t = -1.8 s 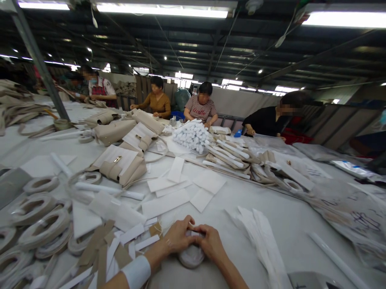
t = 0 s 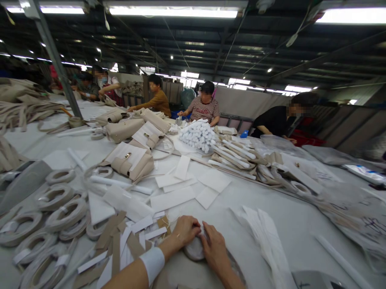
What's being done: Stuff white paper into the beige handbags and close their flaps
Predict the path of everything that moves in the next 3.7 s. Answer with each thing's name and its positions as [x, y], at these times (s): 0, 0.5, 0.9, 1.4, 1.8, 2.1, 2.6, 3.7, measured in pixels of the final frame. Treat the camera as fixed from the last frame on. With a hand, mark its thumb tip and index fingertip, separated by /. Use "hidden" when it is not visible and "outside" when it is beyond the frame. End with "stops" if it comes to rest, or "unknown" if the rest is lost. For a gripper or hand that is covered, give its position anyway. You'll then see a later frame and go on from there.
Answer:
right hand: [203, 233]/[199, 224] [181, 240]/[178, 243] [183, 243]/[184, 247] [184, 245]/[186, 250] [184, 244]/[186, 254] [187, 239]/[185, 246] [185, 242]/[185, 249] [187, 241]/[184, 244]

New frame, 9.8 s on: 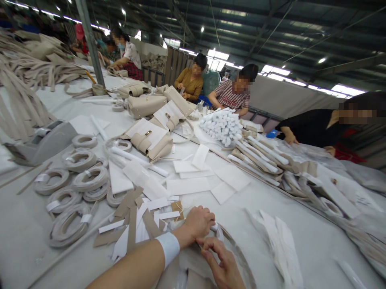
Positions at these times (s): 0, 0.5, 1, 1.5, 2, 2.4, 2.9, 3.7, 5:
left hand: [214, 221]/[211, 222] [214, 222]/[211, 222] [213, 223]/[212, 224] [212, 222]/[213, 223] [211, 221]/[211, 224] [211, 220]/[211, 224] [211, 221]/[211, 224] [212, 232]/[211, 225] [211, 230]/[215, 216]
right hand: [204, 247]/[203, 253] [203, 251]/[203, 250] [224, 233]/[231, 228] [215, 231]/[219, 221] [215, 230]/[215, 220] [216, 230]/[214, 217] [215, 229]/[217, 214] [218, 229]/[219, 205] [217, 217]/[213, 208]

